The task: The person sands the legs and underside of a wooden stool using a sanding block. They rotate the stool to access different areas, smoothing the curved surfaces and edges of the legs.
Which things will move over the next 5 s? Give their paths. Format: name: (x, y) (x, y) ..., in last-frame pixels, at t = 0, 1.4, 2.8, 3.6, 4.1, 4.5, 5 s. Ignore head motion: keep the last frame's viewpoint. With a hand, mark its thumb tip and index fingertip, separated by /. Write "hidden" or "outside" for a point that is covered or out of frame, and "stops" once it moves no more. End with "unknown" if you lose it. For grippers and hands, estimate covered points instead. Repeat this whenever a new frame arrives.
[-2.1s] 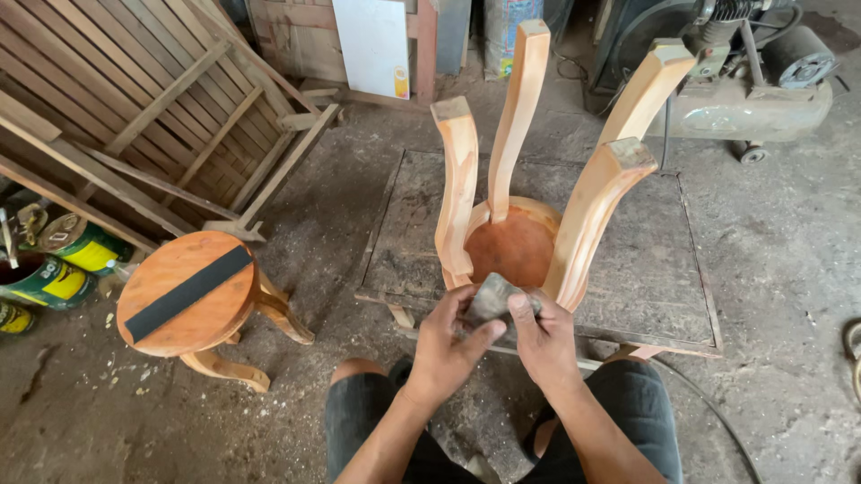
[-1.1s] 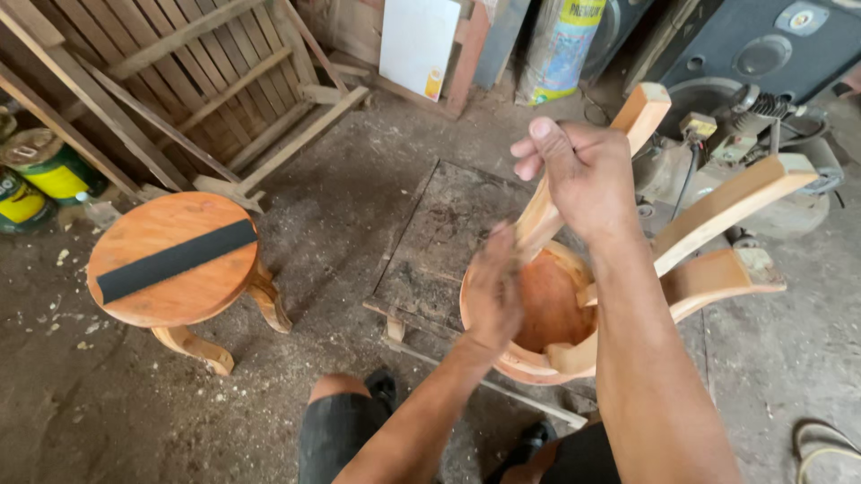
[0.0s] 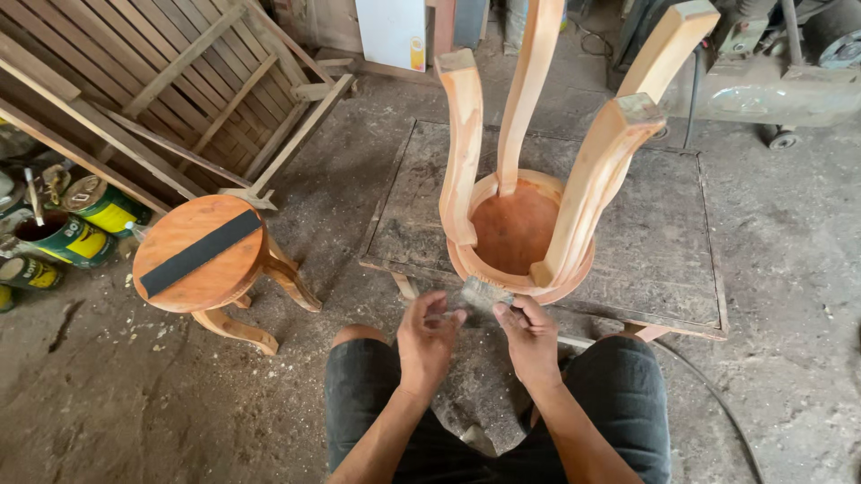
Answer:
pale wooden stool with curved legs: (522, 215) (522, 215) (537, 212) stops
folded sandpaper sanding block: (484, 296) (507, 277) (490, 121) (480, 125) (484, 132) (486, 152) (487, 164)
left hand: (461, 313)/(443, 297) (434, 158)/(431, 154) (483, 155)/(470, 135) (479, 145)/(477, 139) (467, 135)/(480, 134) (468, 145)/(479, 141) (484, 163)/(474, 138)
right hand: (496, 309)/(502, 311) (513, 254)/(505, 254) (483, 113)/(500, 118) (467, 110)/(487, 114) (471, 109)/(492, 115) (475, 136)/(495, 139) (481, 147)/(496, 150)

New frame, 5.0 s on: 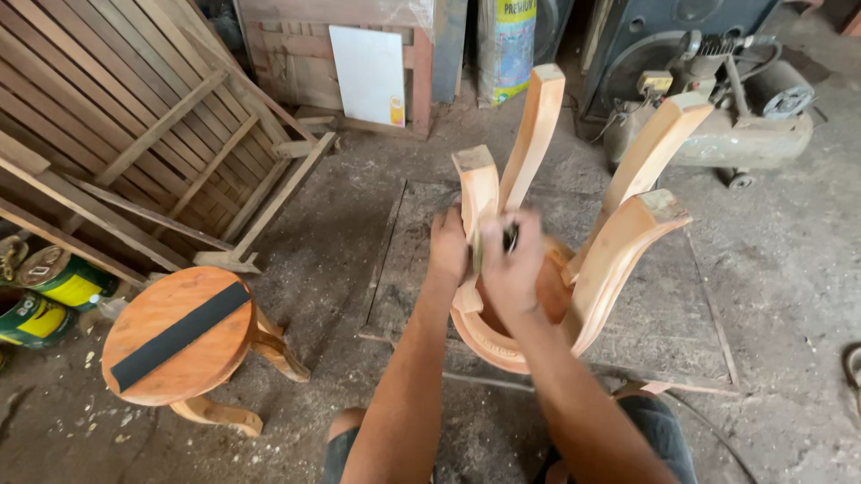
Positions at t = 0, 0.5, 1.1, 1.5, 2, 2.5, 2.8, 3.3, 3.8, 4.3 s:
folded sandpaper sanding block: (492, 242) (506, 225) (491, 261) (495, 241) (505, 197) (485, 277) (505, 405) (494, 403) (483, 409) (550, 376)
left hand: (478, 228)/(465, 204) (475, 217)/(467, 200) (470, 221)/(466, 203) (477, 217)/(464, 197) (479, 220)/(465, 197) (472, 212)/(463, 196) (437, 213)/(464, 217) (479, 407)/(480, 390) (468, 400)/(476, 403) (491, 353)/(449, 324)
right hand: (485, 226)/(501, 228) (501, 199)/(513, 206) (474, 245)/(491, 243) (481, 219)/(499, 221) (501, 181)/(514, 193) (477, 263)/(485, 267) (508, 393)/(502, 377) (510, 402)/(497, 377) (482, 469)/(477, 383) (543, 379)/(540, 373)

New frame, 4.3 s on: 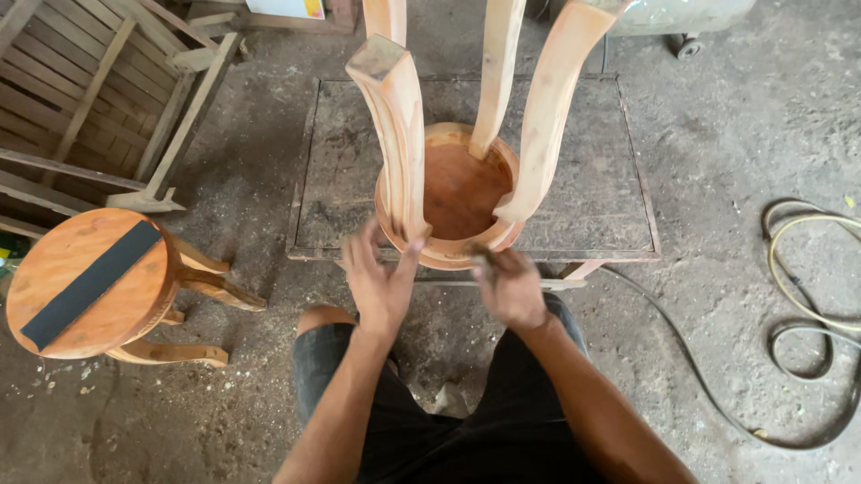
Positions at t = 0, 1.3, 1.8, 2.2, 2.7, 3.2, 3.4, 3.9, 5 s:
pale wooden stool with curved legs: (452, 168) (446, 170) (452, 171) (451, 175) (441, 172) (436, 175) (435, 173) (436, 171) (440, 169)
folded sandpaper sanding block: (484, 262) (503, 229) (565, 207) (484, 283) (411, 302) (384, 250) (375, 227) (375, 224) (376, 220)
left hand: (420, 245)/(375, 221) (462, 203)/(450, 191) (456, 202)/(445, 191) (449, 201)/(439, 189) (421, 302)/(426, 289) (383, 247)/(382, 239) (370, 222)/(368, 223) (367, 210)/(370, 216) (369, 205)/(370, 212)
right hand: (477, 265)/(476, 261) (501, 232)/(514, 219) (544, 210)/(543, 216) (480, 294)/(485, 286) (433, 277)/(437, 278) (427, 217)/(442, 219) (421, 230)/(439, 224) (418, 226)/(433, 214) (431, 207)/(444, 207)

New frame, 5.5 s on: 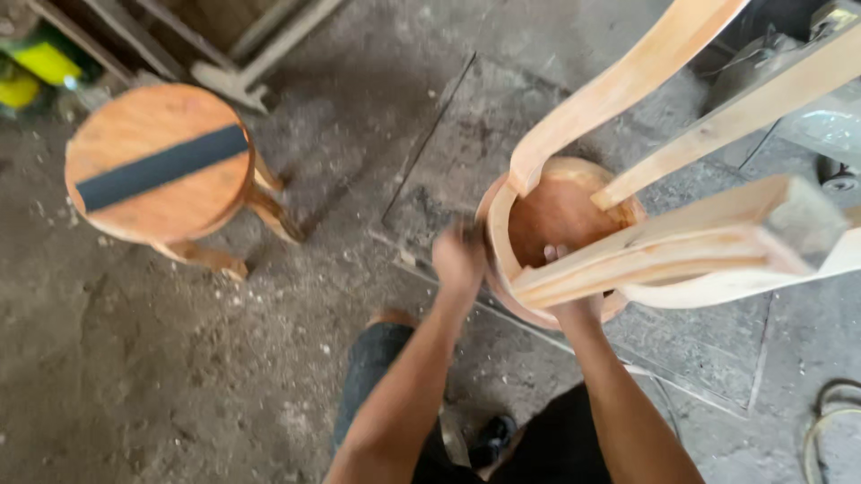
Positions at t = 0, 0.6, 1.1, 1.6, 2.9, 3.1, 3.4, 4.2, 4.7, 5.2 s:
pale wooden stool with curved legs: (581, 226) (582, 227) (584, 225) (580, 224) (609, 223) (609, 223) (622, 241) stops
folded sandpaper sanding block: (472, 239) (469, 262) (474, 212) (486, 160) (473, 365) (529, 348) (632, 318) (592, 320) (601, 320) (593, 318)
left hand: (478, 229)/(474, 237) (474, 237)/(471, 239) (475, 208)/(470, 213) (490, 156)/(488, 152) (478, 360)/(465, 355) (533, 347)/(506, 309) (696, 275)/(672, 215) (684, 296)/(674, 244) (685, 293)/(672, 257) (687, 296)/(678, 258)
right hand: (539, 270)/(550, 252) (546, 250)/(559, 254) (542, 266)/(556, 265) (536, 273)/(549, 247) (471, 396)/(489, 350) (523, 358)/(529, 333) (630, 325)/(637, 304) (599, 339)/(591, 310) (609, 324)/(606, 304) (596, 316)/(586, 325)

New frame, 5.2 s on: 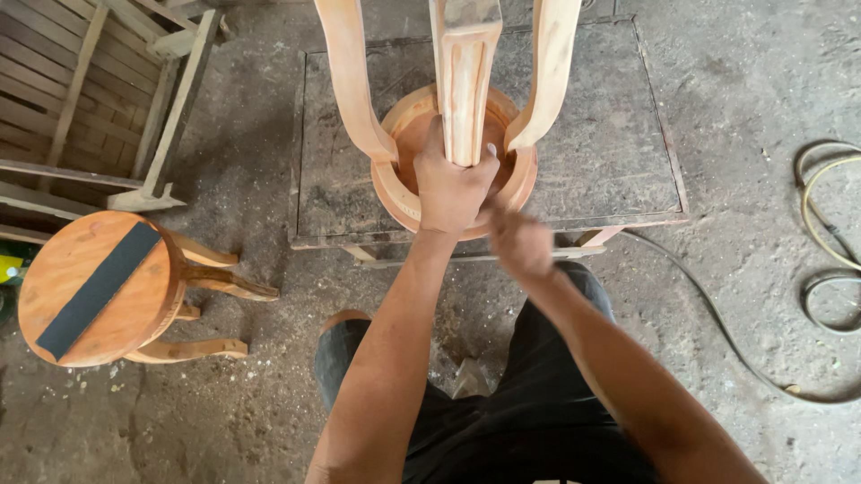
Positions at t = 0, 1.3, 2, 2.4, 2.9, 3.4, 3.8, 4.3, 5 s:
folded sandpaper sanding block: (492, 212) (519, 169) (518, 184) (517, 203) (502, 198) (484, 209) (495, 194) (488, 205) (487, 209)
right hand: (491, 209)/(494, 222) (519, 182)/(511, 167) (513, 197)/(505, 181) (513, 202)/(517, 189) (483, 197)/(497, 204) (479, 204)/(490, 206) (479, 194)/(494, 199) (479, 203)/(490, 203) (486, 203)/(493, 204)

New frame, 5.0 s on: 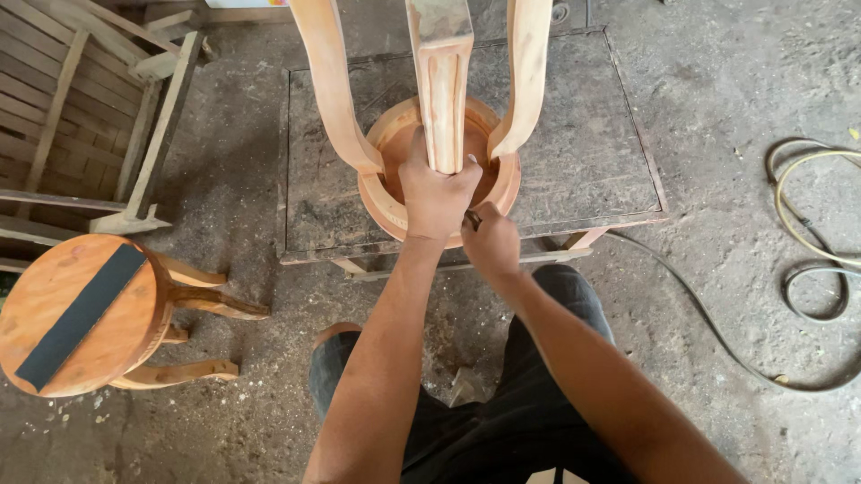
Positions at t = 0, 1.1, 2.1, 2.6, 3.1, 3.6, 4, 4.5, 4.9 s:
folded sandpaper sanding block: (472, 219) (490, 210) (541, 166) (512, 192) (475, 253) (433, 295) (415, 303) (419, 314) (425, 317)
left hand: (469, 157)/(447, 130) (471, 159)/(452, 137) (469, 161)/(445, 128) (475, 163)/(453, 138) (449, 280)/(434, 250) (447, 313)/(439, 303) (419, 317)/(412, 311) (408, 312)/(413, 302) (407, 310)/(412, 301)
right hand: (471, 213)/(478, 214) (480, 209)/(490, 208) (534, 158)/(533, 159) (505, 188)/(502, 179) (475, 256)/(474, 241) (432, 295)/(440, 289) (415, 317)/(419, 291) (429, 304)/(407, 281) (428, 299)/(415, 287)

